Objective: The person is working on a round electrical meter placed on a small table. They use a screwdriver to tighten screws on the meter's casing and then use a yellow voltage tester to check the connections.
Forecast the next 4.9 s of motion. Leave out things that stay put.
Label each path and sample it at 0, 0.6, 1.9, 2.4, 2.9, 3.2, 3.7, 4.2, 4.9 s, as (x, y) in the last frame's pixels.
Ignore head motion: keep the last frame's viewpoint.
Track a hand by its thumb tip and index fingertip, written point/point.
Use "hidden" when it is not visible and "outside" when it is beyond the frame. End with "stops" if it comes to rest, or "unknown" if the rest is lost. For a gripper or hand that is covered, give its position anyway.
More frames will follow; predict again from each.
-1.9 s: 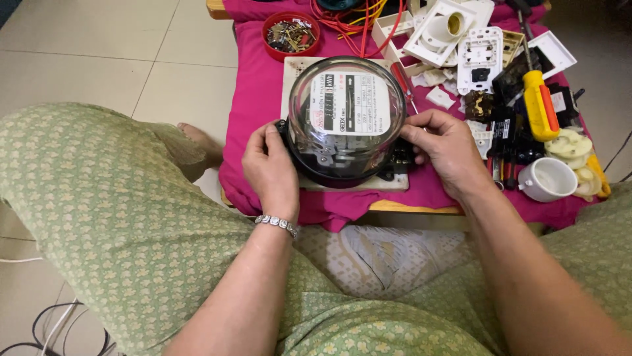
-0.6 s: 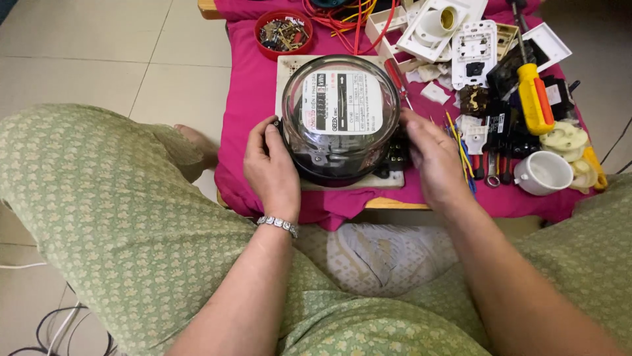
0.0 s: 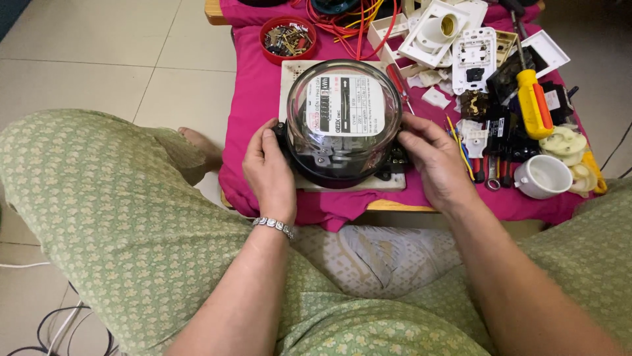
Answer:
right hand: (400, 137)/(401, 118) (397, 133)/(398, 123) (407, 129)/(402, 121) (396, 134)/(396, 124) (398, 133)/(391, 126) (394, 132)/(394, 125) (397, 133)/(391, 126) (397, 134)/(393, 127) (399, 133)/(398, 118)

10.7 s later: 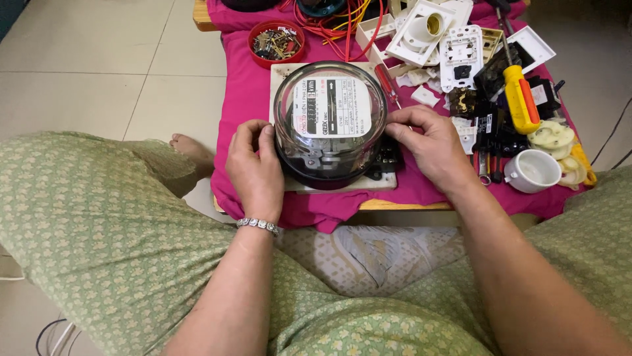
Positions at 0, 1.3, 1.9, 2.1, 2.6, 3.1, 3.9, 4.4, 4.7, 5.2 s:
right hand: (390, 130)/(387, 123) (386, 138)/(385, 125) (388, 137)/(387, 116) (387, 136)/(387, 125) (389, 134)/(391, 118) (387, 131)/(386, 120) (392, 128)/(387, 117) (387, 131)/(386, 115) (390, 126)/(383, 121) (396, 112)/(391, 105)

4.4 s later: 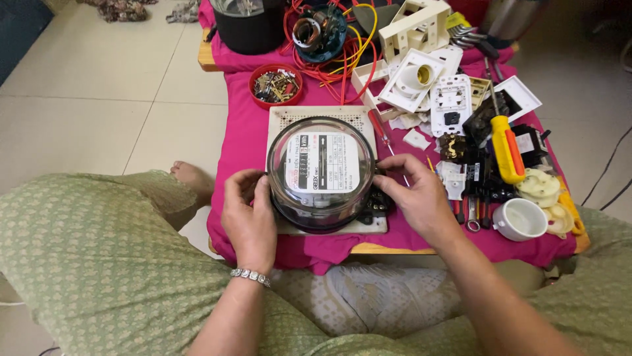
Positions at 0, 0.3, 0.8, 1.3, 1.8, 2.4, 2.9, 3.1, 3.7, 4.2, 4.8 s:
round electric meter with glass cover: (321, 173) (321, 174) (329, 169) stops
left hand: (264, 182)/(258, 174) (259, 180)/(263, 176) (269, 177)/(269, 171) (266, 173)/(264, 167) (270, 177)/(266, 165) (262, 178)/(262, 164) (268, 176)/(270, 164) (271, 173)/(269, 163) (271, 174)/(270, 166) stops
right hand: (378, 184)/(378, 168) (381, 179)/(375, 173) (387, 165)/(383, 157) (384, 178)/(385, 153) (383, 180)/(383, 167) (379, 178)/(381, 166) (382, 178)/(383, 164) (384, 179)/(387, 160) (386, 174)/(386, 159) (386, 175)/(384, 161) (390, 169)/(387, 157)

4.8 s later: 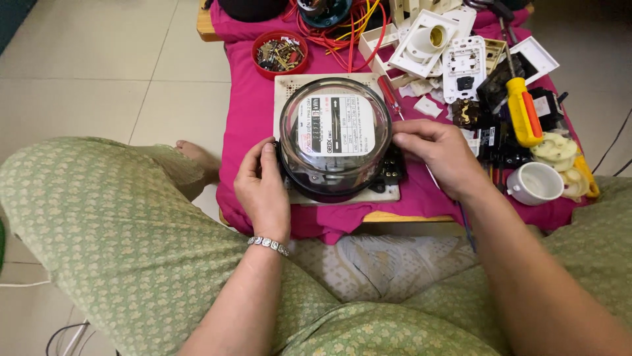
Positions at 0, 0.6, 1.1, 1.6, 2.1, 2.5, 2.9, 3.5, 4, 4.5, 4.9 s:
round electric meter with glass cover: (334, 138) (334, 141) (333, 140) (332, 141) (331, 141) (330, 141) (335, 139) (334, 139) (337, 122) (357, 119) (356, 117)
white perforated plastic board: (334, 135) (334, 135) (334, 135) (334, 135) (334, 135) (334, 135) (334, 135) (333, 137) (321, 125) (328, 122) (327, 122)
left hand: (269, 148)/(273, 141) (268, 154)/(273, 144) (277, 156)/(271, 141) (274, 158)/(272, 142) (271, 159)/(271, 143) (263, 156)/(262, 139) (254, 157)/(257, 144) (274, 166)/(276, 158) (277, 170)/(277, 162) (295, 176)/(298, 167) (297, 177)/(288, 162)
right hand: (397, 140)/(393, 128) (397, 142)/(392, 129) (399, 152)/(398, 133) (395, 153)/(394, 140) (393, 155)/(394, 144) (394, 152)/(395, 140) (416, 158)/(418, 147) (405, 167)/(400, 165) (398, 126)/(392, 135) (397, 107)/(399, 123) (402, 106)/(404, 116)

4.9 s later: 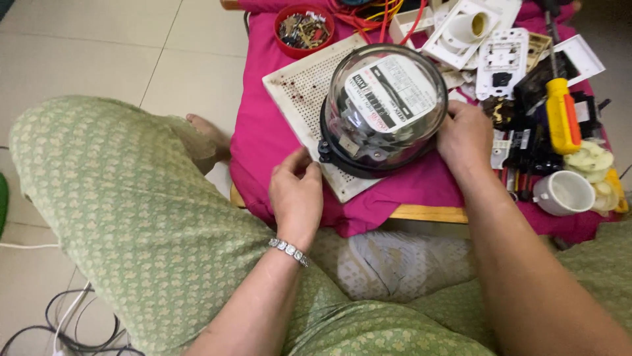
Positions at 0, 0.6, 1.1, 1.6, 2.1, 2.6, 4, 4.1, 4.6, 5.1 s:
left hand: (314, 169)/(305, 151) (324, 169)/(319, 149) (318, 166)/(317, 145) (326, 153)/(318, 141) (324, 153)/(320, 144) (336, 164)/(318, 130) (311, 114)/(323, 99) (313, 114)/(323, 99) (331, 103)/(332, 82) (324, 75)/(313, 62)
right hand: (435, 103)/(433, 114) (431, 122)/(435, 110) (447, 147)/(445, 136) (454, 151)/(457, 143) (458, 139)/(461, 129) (450, 103)/(424, 106) (458, 71)/(421, 109) (455, 71)/(426, 116) (455, 57)/(406, 67) (463, 86)/(433, 91)

